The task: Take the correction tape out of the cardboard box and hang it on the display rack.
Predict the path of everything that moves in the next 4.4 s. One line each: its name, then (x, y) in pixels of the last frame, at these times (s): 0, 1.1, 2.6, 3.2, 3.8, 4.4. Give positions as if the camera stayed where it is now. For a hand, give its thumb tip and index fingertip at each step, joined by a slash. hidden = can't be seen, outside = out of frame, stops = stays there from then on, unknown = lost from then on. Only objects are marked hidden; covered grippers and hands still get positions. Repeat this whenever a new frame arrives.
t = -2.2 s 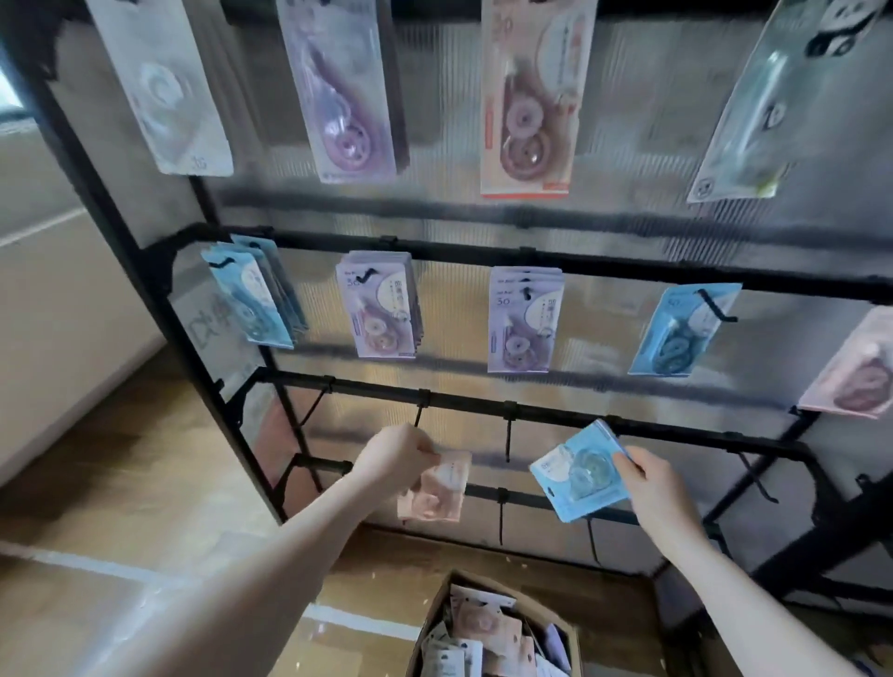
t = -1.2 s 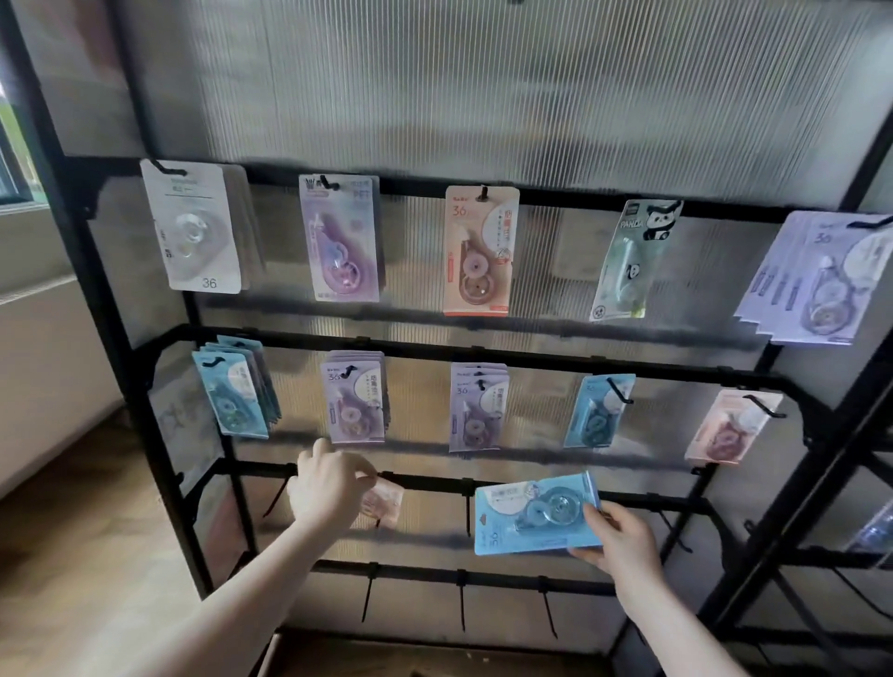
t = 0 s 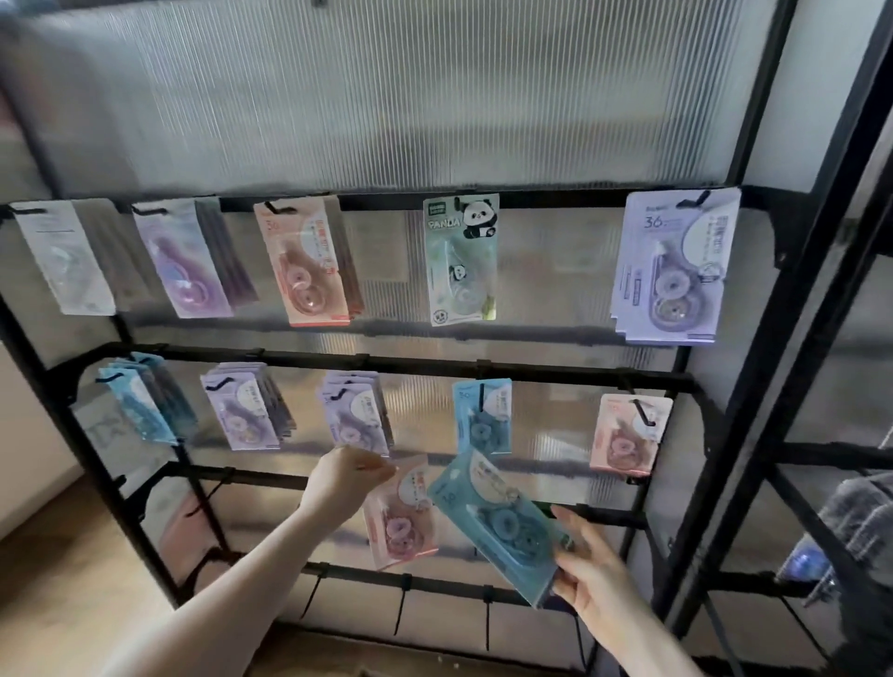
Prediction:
blue correction tape pack: (500, 523) (480, 460) (492, 428) (483, 421) stops
pink correction tape pack: (399, 512) (388, 500) (397, 506) (411, 492) (485, 499) (591, 481)
left hand: (392, 466)/(393, 473) (383, 461)/(383, 464) (394, 464)/(393, 462) (406, 454)/(405, 453) (486, 455)/(483, 455) (601, 432)/(594, 433)
right hand: (547, 551)/(544, 519) (503, 510)/(497, 485) (508, 464)/(506, 456) (529, 503)/(536, 490) (648, 520)/(642, 502) (725, 612)/(725, 572)

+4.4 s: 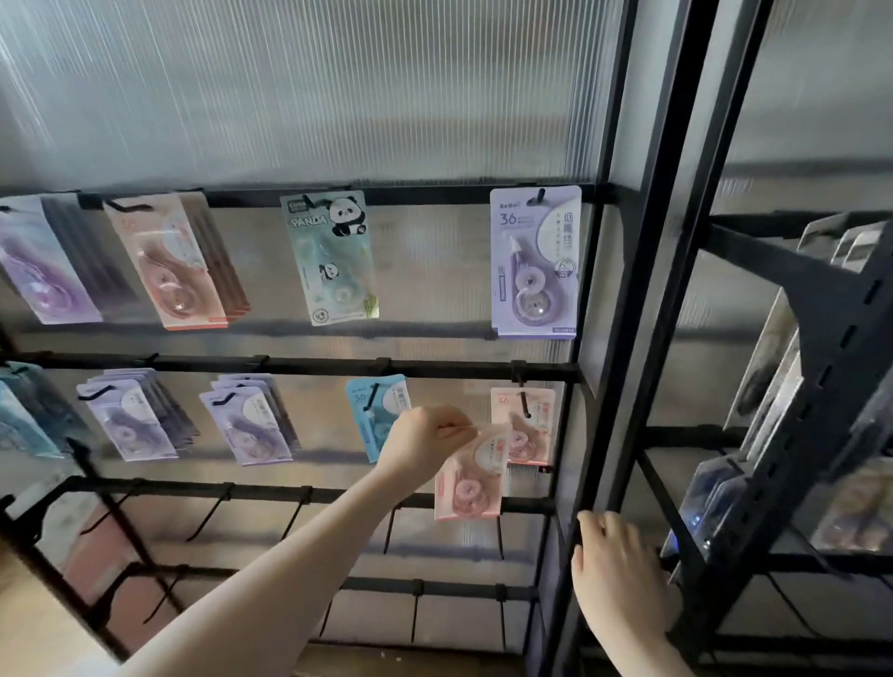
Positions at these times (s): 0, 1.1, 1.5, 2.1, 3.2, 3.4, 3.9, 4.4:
pink correction tape pack: (472, 473) (522, 462) (515, 464) (522, 443) (533, 440) stops
left hand: (473, 425)/(469, 427) (515, 406)/(518, 406) (520, 404)/(522, 402) (512, 393)/(513, 385) outside/(171, 665) outside outside outside
right hand: (590, 590)/(590, 553) (578, 556)/(577, 538) (580, 561)/(577, 538) (581, 566)/(577, 544) outside/(329, 645) outside outside outside

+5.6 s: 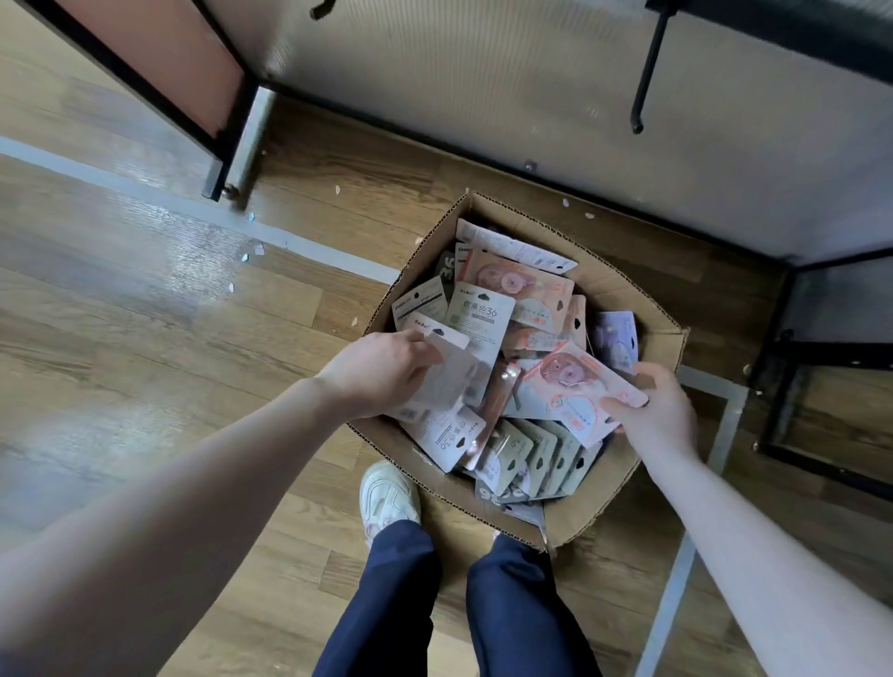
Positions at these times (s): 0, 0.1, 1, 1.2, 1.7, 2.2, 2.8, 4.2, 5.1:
pink correction tape pack: (579, 391) (576, 390) (662, 334) (784, 289) hidden hidden hidden hidden hidden
pink correction tape pack: (435, 367) (438, 371) (508, 322) (511, 264) hidden hidden hidden hidden hidden
left hand: (424, 356)/(441, 355) (419, 360)/(437, 354) (475, 279)/(467, 277) (496, 157)/(472, 181) unknown
right hand: (603, 401)/(624, 369) (593, 410)/(628, 363) (742, 305)/(725, 316) outside/(879, 240) unknown

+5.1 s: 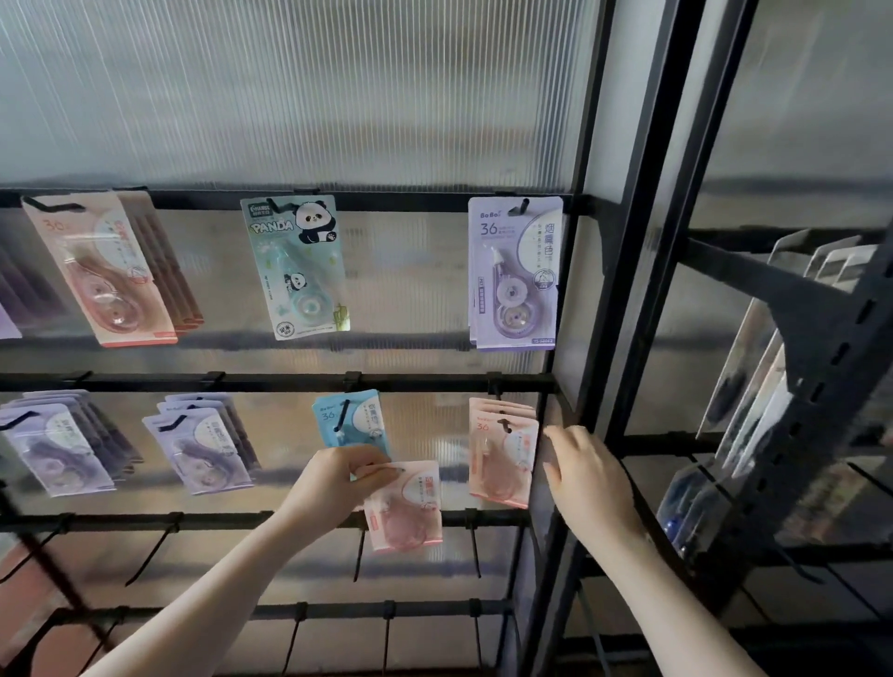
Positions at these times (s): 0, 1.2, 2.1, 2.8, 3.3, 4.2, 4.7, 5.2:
pink correction tape pack: (403, 505) (515, 464) (504, 477) (506, 463) (508, 465) (460, 470) hidden hidden
left hand: (392, 471)/(392, 475) (503, 419)/(502, 413) (500, 422)/(501, 415) (494, 417)/(497, 410) (479, 428)/(482, 407) (81, 639)/(77, 597) outside outside
right hand: (546, 482)/(547, 448) (600, 553)/(605, 513) (603, 549)/(602, 514) (600, 549)/(600, 511) (593, 550)/(594, 512) (310, 632)/(320, 583) outside outside

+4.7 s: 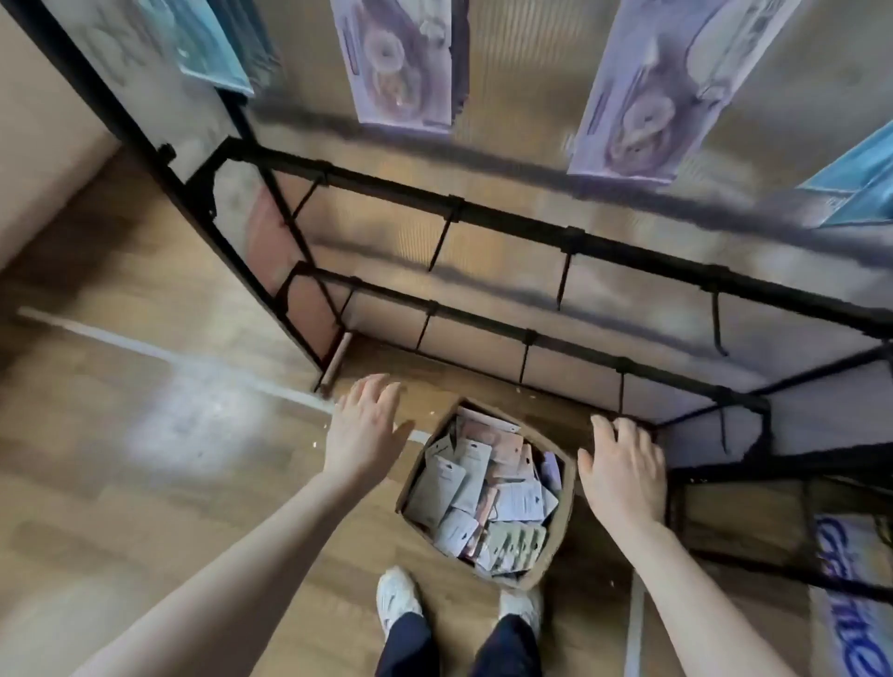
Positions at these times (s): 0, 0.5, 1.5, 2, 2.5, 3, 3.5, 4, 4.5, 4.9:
pink correction tape pack: (493, 442) (493, 442) (499, 450) (493, 439) (469, 418) (382, 358) (151, 300) (105, 198) (123, 157) (187, 191)
pink correction tape pack: (511, 468) (511, 468) (514, 474) (519, 466) (525, 442) (520, 400) (441, 343) (341, 300) (346, 266) (353, 294)
left hand: (411, 421)/(399, 387) (443, 482)/(441, 455) (497, 445)/(486, 433) (484, 446)/(475, 434) (467, 432)/(458, 423) (395, 377)/(382, 355) (254, 334)/(243, 306) (213, 269)/(209, 246) (235, 244)/(231, 226) (266, 262)/(262, 249)
right hand: (584, 461)/(598, 431) (536, 481)/(543, 461) (524, 471)/(530, 472) (537, 468)/(541, 472) (544, 439)/(544, 443) (539, 389)/(539, 392) (461, 321)/(462, 321) (348, 282)/(351, 287) (352, 247)/(356, 250) (362, 294)/(358, 282)

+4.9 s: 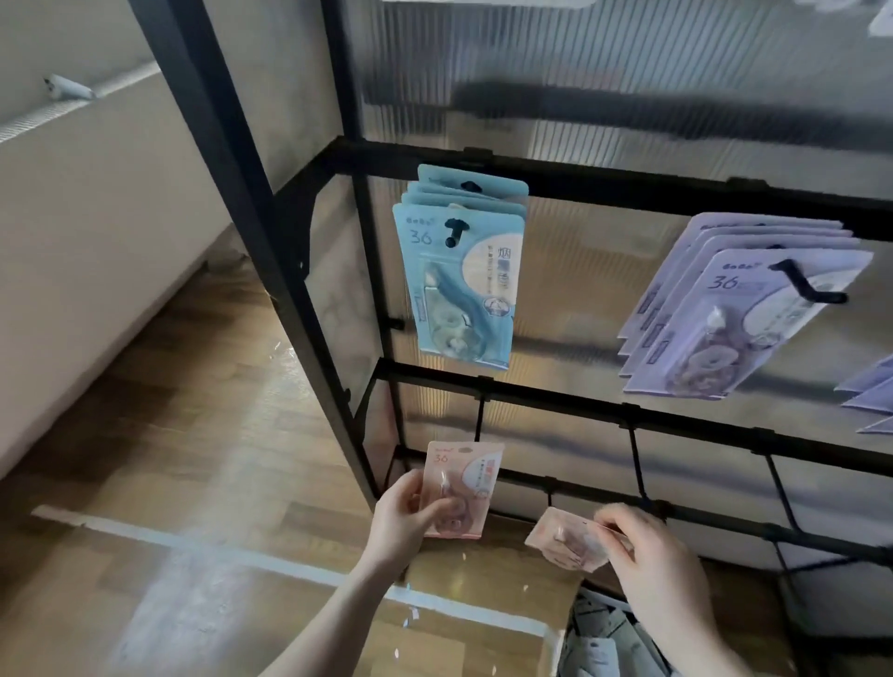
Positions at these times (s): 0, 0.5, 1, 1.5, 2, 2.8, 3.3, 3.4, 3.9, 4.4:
pink correction tape pack: (460, 489) (466, 496) (469, 474) (471, 436) (470, 417) stops
pink correction tape pack: (569, 539) (553, 547) (555, 556) (548, 545) (511, 523) (473, 479) (469, 446) (469, 443) (478, 442) (478, 442)
left hand: (456, 505)/(446, 487) (467, 506)/(451, 501) (465, 482)/(455, 478) (463, 443)/(461, 426) (415, 514)/(404, 487) (370, 577)/(360, 539) (368, 591)/(357, 551) (370, 589)/(358, 550) (381, 581)/(369, 538) (499, 653)/(481, 599)
right hand: (592, 545)/(598, 538) (575, 548)/(577, 541) (577, 553)/(577, 550) (565, 541)/(568, 539) (526, 515)/(527, 515) (485, 460)/(485, 459) (486, 437)/(476, 419) (485, 428)/(474, 408) (542, 486)/(544, 451) (696, 669)/(701, 626)

